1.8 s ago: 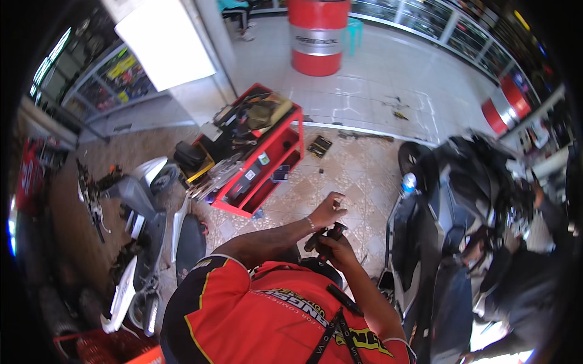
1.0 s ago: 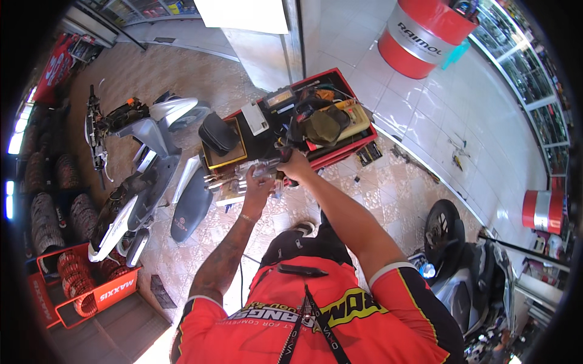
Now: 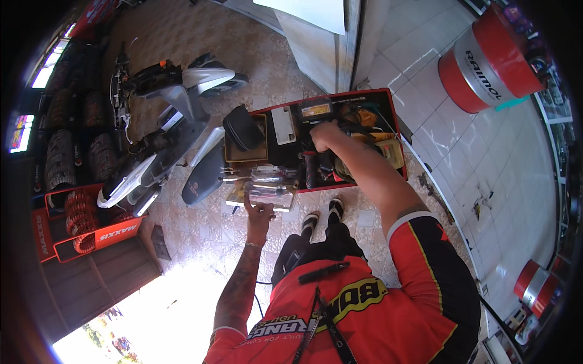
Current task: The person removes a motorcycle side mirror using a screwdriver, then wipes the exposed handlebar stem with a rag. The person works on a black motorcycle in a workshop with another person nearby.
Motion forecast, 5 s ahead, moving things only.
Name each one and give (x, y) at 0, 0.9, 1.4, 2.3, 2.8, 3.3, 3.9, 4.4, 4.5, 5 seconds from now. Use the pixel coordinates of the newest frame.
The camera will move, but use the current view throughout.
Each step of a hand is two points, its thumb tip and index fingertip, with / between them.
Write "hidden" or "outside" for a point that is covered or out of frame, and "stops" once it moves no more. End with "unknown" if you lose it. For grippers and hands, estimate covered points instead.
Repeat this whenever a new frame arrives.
black and red handlebar grip with silver flange: hidden (310, 264) (323, 329) (314, 363) (350, 348) (352, 337) (352, 323) (340, 317) (339, 314) (316, 312)
left hand: (271, 206)/(249, 195) (301, 263)/(307, 252) (313, 326)/(321, 318) (311, 353)/(321, 348) (342, 345)/(351, 339) (343, 333)/(354, 326) (342, 325)/(353, 317) (333, 315)/(341, 305) (332, 313)/(341, 303) (313, 306)/(322, 296)
right hand: (324, 149)/(320, 138) (304, 279)/(310, 263) (317, 331)/(329, 328) outside (350, 359)/(364, 359) (347, 351)/(370, 345) outside (338, 336)/(348, 339) (338, 331)/(350, 336) (315, 338)/(334, 316)

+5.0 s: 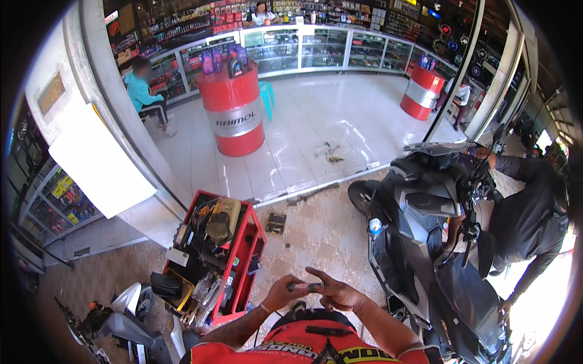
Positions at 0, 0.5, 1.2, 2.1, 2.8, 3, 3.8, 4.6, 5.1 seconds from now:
black and red handlebar grip with silver flange: (305, 288) (348, 295) (395, 344) (430, 319) (438, 302) (437, 305) (451, 313) (448, 283) (452, 277)
left hand: (306, 293)/(302, 284) (345, 302)/(338, 292) (391, 350)/(388, 340) (422, 331)/(422, 319) (446, 309)/(438, 304) (445, 309)/(437, 304) (459, 317)/(453, 319) (451, 276)/(449, 270) (454, 269)/(451, 262)
right hand: (316, 286)/(310, 271) (359, 297)/(374, 277) (401, 352)/(392, 346) (439, 321)/(439, 314) (424, 327)/(436, 319) (424, 326)/(434, 315) (448, 326)/(451, 327) (440, 295)/(442, 293) (448, 282)/(458, 279)

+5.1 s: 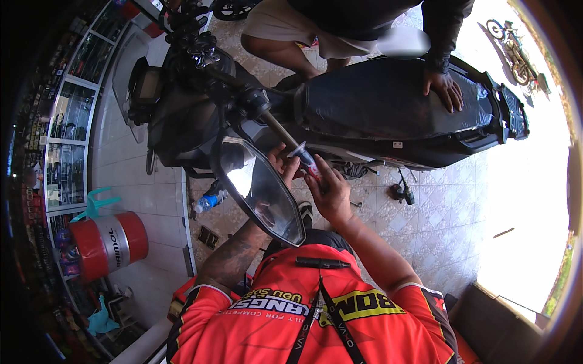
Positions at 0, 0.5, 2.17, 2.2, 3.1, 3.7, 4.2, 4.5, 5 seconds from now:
black and red handlebar grip with silver flange: (308, 163) (306, 163) (296, 165) (296, 166) (283, 149) (272, 141) (277, 136) stops
left hand: (295, 158)/(287, 145) (296, 159)/(291, 143) (287, 150)/(282, 136) (287, 150)/(282, 135) (277, 137)/(271, 124) (278, 130)/(280, 123) (279, 132)/(278, 123) (260, 126)/(270, 119) (236, 124)/(262, 114)
right hand: (309, 178)/(319, 155) (302, 175)/(309, 152) (355, 168)/(330, 143) (356, 170)/(332, 144) (342, 183)/(336, 136) (312, 169)/(311, 134) (319, 148)/(314, 121) (301, 152)/(306, 138) (251, 125)/(259, 122)

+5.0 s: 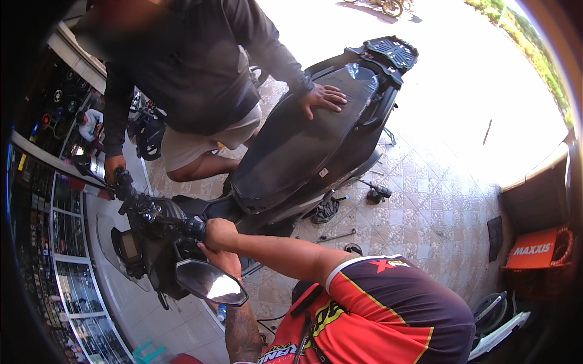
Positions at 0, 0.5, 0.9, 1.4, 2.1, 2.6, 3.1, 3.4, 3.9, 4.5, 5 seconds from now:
left hand: (198, 245)/(211, 227) (204, 241)/(215, 226) (211, 236)/(219, 229) (217, 237)/(219, 232) (278, 282)/(265, 290) (325, 352)/(326, 358) outside outside outside outside outside
right hand: (208, 240)/(213, 234) (207, 240)/(218, 240) (228, 247)/(241, 237) (354, 237)/(360, 230) (349, 197)/(353, 199) (355, 231)/(359, 227) (315, 306)/(315, 301) (321, 287)/(321, 281) (301, 326)/(296, 318) outside outside

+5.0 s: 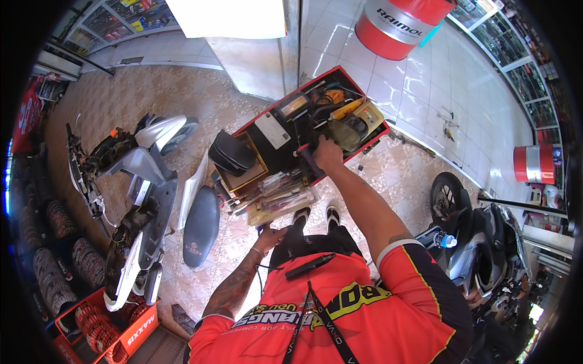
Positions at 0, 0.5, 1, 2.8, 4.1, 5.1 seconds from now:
curved black lever guard: (314, 130) (321, 130) (311, 234) (297, 228) (424, 324) (439, 326)
teal T-handle screwdriver: hidden hidden hidden (429, 214) (400, 356) (413, 351)
left hand: (286, 230)/(273, 221) (287, 223)/(271, 222) (315, 213)/(317, 201) (318, 232)/(321, 214) (432, 329)/(425, 330) (447, 330)/(440, 331)
right hand: (316, 152)/(323, 141) (346, 158)/(341, 144) (358, 211)/(344, 205) (443, 198)/(431, 200) (394, 361)/(398, 356) (409, 355)/(410, 349)

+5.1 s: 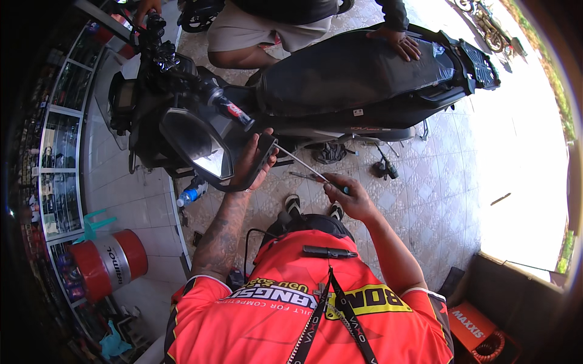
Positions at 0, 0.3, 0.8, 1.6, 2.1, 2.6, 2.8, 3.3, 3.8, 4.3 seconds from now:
curved black lever guard: (253, 168) (251, 163) (249, 159) (248, 157) (246, 156) (246, 155) (245, 155) (246, 153) stops
teal T-handle screwdriver: (319, 175) (308, 168) (301, 168) (298, 169) (303, 171) (305, 167) (302, 170) (299, 173) (303, 168) (301, 173)
right hand: (326, 189)/(320, 181) (314, 180)/(308, 173) (309, 183)/(308, 172) (314, 172)/(304, 173) (333, 169)/(320, 170) (349, 181)/(329, 174) (346, 180)/(323, 169) (312, 199)/(324, 161) (327, 175)/(319, 171) (313, 193)/(316, 172)

